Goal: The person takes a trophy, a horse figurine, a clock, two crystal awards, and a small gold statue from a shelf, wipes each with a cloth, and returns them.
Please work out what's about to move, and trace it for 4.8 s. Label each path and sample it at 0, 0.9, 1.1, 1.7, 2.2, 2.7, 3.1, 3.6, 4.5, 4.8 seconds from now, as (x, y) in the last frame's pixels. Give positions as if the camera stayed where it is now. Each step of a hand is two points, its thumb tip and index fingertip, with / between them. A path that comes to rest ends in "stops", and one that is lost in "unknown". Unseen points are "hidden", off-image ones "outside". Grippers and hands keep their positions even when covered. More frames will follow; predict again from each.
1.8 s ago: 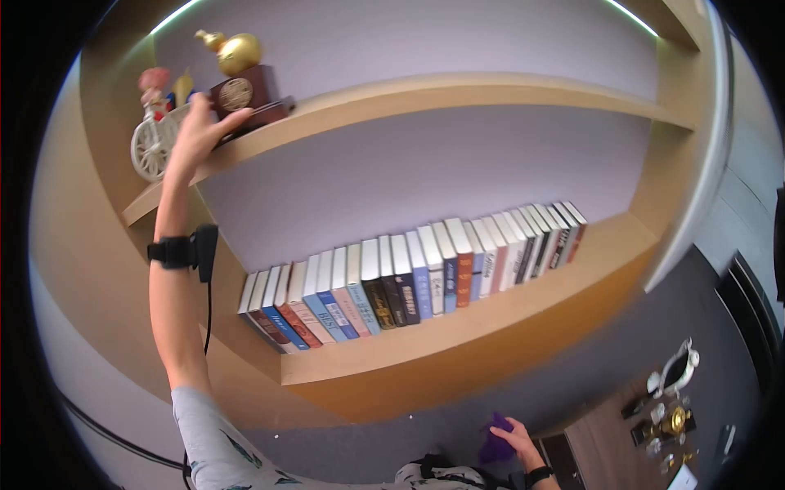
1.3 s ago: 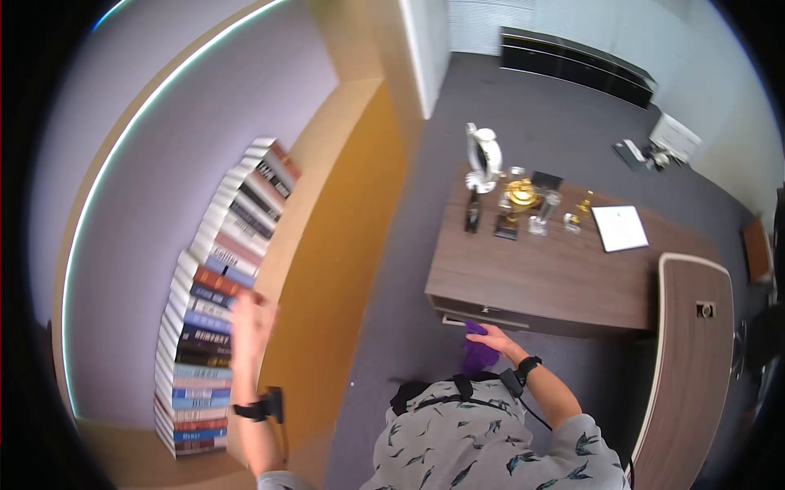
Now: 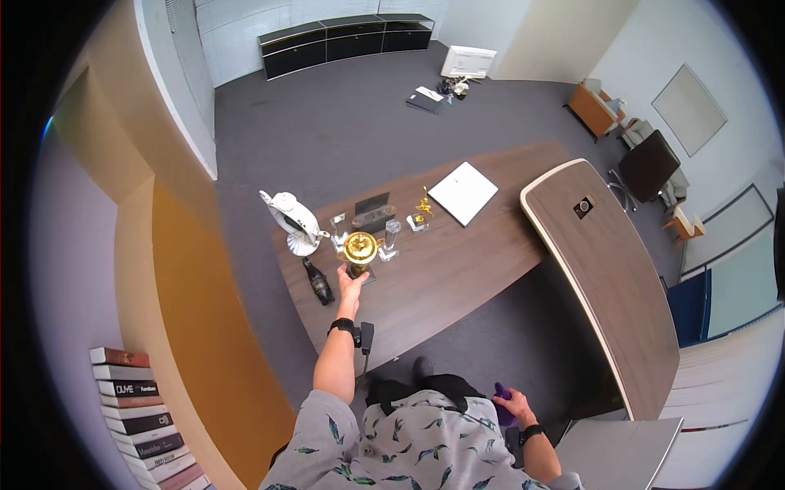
gold trophy cup with black base: (359, 255) (354, 259) (354, 258) (404, 286) (400, 317) (400, 323) (427, 343) (416, 332) (381, 324) (381, 321)
purple cloth: (504, 405) (520, 349) (521, 350) (483, 293) (445, 296) (440, 290) (415, 310) (428, 299) (426, 314) (420, 281)
left hand: (370, 273)/(347, 263) (363, 264)/(354, 257) (363, 264)/(354, 259) (410, 305)/(403, 294) (402, 332)/(392, 321) (405, 343)/(387, 328) (420, 358)/(415, 334) (418, 348)/(402, 329) (379, 341)/(365, 336) (376, 337)/(365, 332)
right hand: (493, 397)/(502, 393) (511, 343)/(516, 338) (512, 346)/(517, 341) (480, 282)/(473, 278) (449, 284)/(428, 274) (442, 278)/(425, 268) (412, 297)/(400, 313) (417, 274)/(409, 288) (427, 296)/(411, 287) (428, 317)/(416, 289)

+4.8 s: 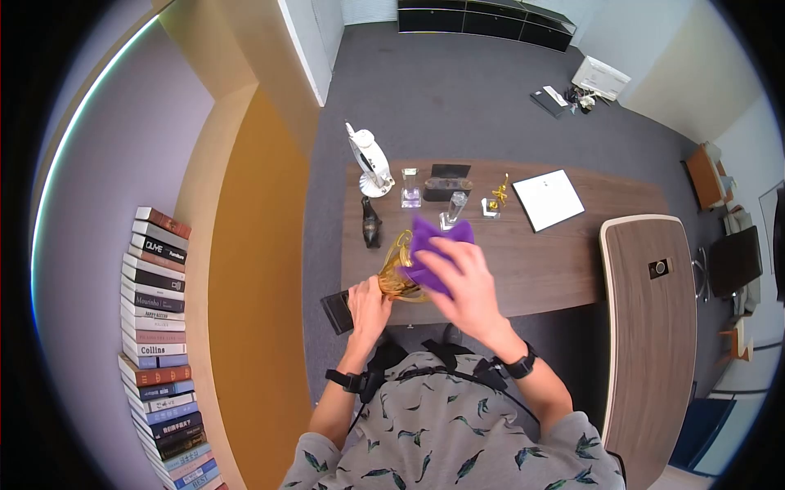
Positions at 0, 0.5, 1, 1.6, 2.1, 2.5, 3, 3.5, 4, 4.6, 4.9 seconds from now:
gold trophy cup with black base: (395, 277) (397, 267) (395, 271) (398, 269) (391, 267) (375, 266) (365, 268) (393, 269) (406, 258) (424, 273) (442, 259)
purple cloth: (437, 249) (427, 273) (458, 266) (438, 283) (436, 265) (414, 295) (411, 293) (419, 306) (461, 270) (454, 304) (458, 295)
left hand: (388, 292)/(380, 283) (388, 298)/(383, 287) (386, 291)/(378, 286) (390, 296)/(381, 291) (406, 291)/(404, 282) (397, 290)/(393, 275) (393, 281)/(387, 276) (410, 295)/(397, 262) (444, 283)/(394, 244) (427, 303)/(438, 251) (437, 282)/(444, 237)
right hand: (430, 289)/(427, 253) (416, 315)/(401, 298) (453, 302)/(441, 281) (427, 318)/(412, 300) (457, 246)/(445, 240) (417, 290)/(414, 277) (405, 290)/(402, 281) (398, 310)/(398, 280) (420, 291)/(430, 270) (437, 325)/(424, 291) (443, 321)/(435, 283)

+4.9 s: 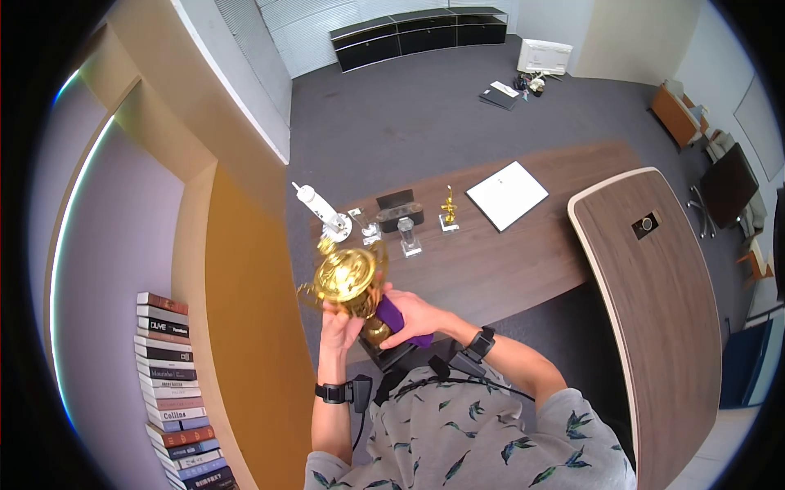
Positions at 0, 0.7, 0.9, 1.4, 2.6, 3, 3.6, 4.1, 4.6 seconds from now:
gold trophy cup with black base: (356, 292) (352, 290) (375, 292) (332, 299) (246, 465) (237, 448) (241, 434) (198, 469) hidden
purple cloth: (397, 318) (441, 282) (426, 282) (412, 312) (318, 418) (283, 445) (275, 436) (287, 413) (319, 398)
left hand: (348, 314)/(360, 271) (355, 309)/(359, 274) (382, 313)/(386, 280) (353, 296)/(333, 293) (242, 483)/(243, 442) (245, 460)/(231, 443) (251, 452)/(224, 438) (215, 474)/(196, 468) unknown
right hand: (386, 346)/(375, 312) (426, 270)/(422, 270) (413, 273)/(406, 278) (414, 345)/(398, 325) (303, 422)/(307, 411) (291, 463)/(272, 436) (278, 452)/(266, 430) (279, 427)/(267, 410) (306, 412)/(303, 402)

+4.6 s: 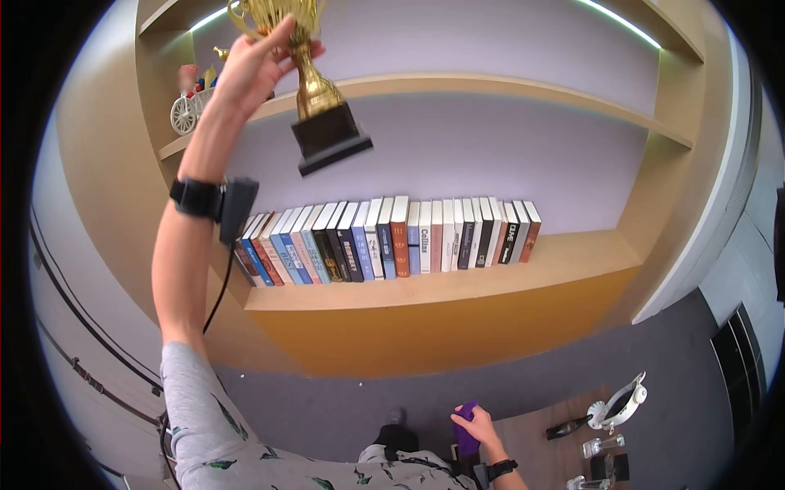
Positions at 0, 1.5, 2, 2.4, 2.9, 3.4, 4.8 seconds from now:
gold trophy cup with black base: (300, 49) (310, 35) hidden hidden hidden hidden hidden
purple cloth: (466, 429) (428, 370) (467, 417) outside outside outside (574, 473)
black horse figurine: (567, 428) (567, 428) (567, 428) (567, 428) (567, 428) (570, 426) (545, 474)
left hand: (286, 20)/(302, 23) (310, 17)/(315, 17) (358, 60)/(348, 57) (520, 367)/(517, 361) (554, 429)/(550, 415) (563, 436)/(564, 429) (534, 486)/(538, 476)
right hand: (453, 415)/(460, 410) (418, 356)/(426, 355) (474, 398)/(473, 402) outside outside outside (585, 478)/(585, 469)

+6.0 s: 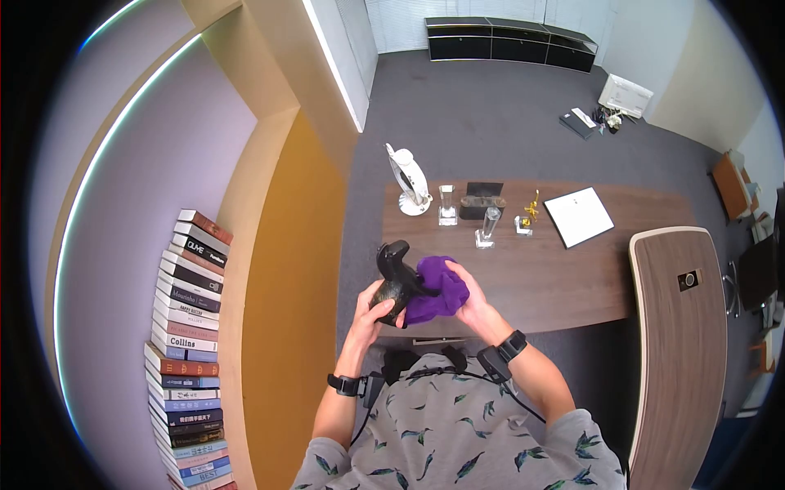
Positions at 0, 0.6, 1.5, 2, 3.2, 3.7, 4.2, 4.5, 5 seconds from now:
purple cloth: (438, 289) (438, 322) (426, 301) (439, 259) (444, 284) (443, 275) (458, 260) (412, 284) (428, 297)
black horse figurine: (396, 285) (409, 296) (396, 275) (400, 287) (379, 280) (390, 279) (385, 290) (368, 291) (368, 301)
left hand: (390, 301)/(399, 290) (391, 309)/(399, 295) (393, 278)/(389, 266) (410, 296)/(398, 273) (366, 281)/(380, 270) (383, 284)/(383, 272) (388, 294)/(383, 278) (376, 286)/(376, 282) (371, 301)/(365, 290)
right hand: (449, 260)/(430, 262) (435, 291)/(423, 290) (417, 312)/(423, 295) (434, 254)/(431, 247) (432, 291)/(431, 274) (438, 268)/(439, 255) (457, 254)/(454, 244) (415, 290)/(401, 270) (426, 282)/(419, 277)

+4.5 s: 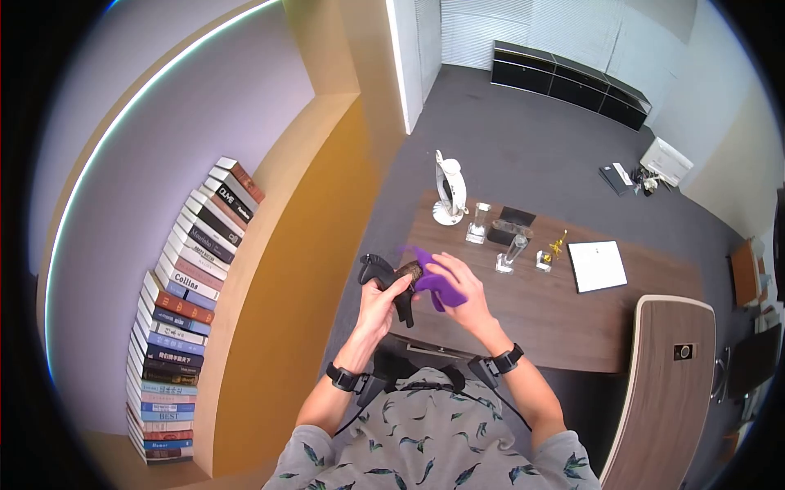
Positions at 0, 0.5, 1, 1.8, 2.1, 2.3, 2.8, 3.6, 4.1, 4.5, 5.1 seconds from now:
purple cloth: (438, 282) (447, 299) (427, 308) (288, 287) (241, 290) (235, 292) (225, 290) (301, 307) (291, 298) (293, 301) (311, 308)
black horse figurine: (395, 278) (392, 287) (381, 312) (220, 313) (203, 311) (203, 312) (193, 307) hidden hidden hidden hidden
left hand: (404, 275)/(404, 271) (395, 288)/(390, 277) (372, 313)/(369, 298) (220, 313)/(219, 302) (206, 312)/(202, 299) (193, 322)/(190, 296) (182, 315)/(175, 290) unknown
right hand: (438, 289)/(432, 266) (449, 284)/(443, 278) (433, 281)/(421, 281) (280, 276)/(281, 268) (235, 300)/(232, 282) (230, 304)/(227, 287) (218, 300)/(215, 286) (291, 310)/(289, 302) (281, 299)/(281, 294) (282, 300)/(282, 295) (300, 304)/(300, 299)

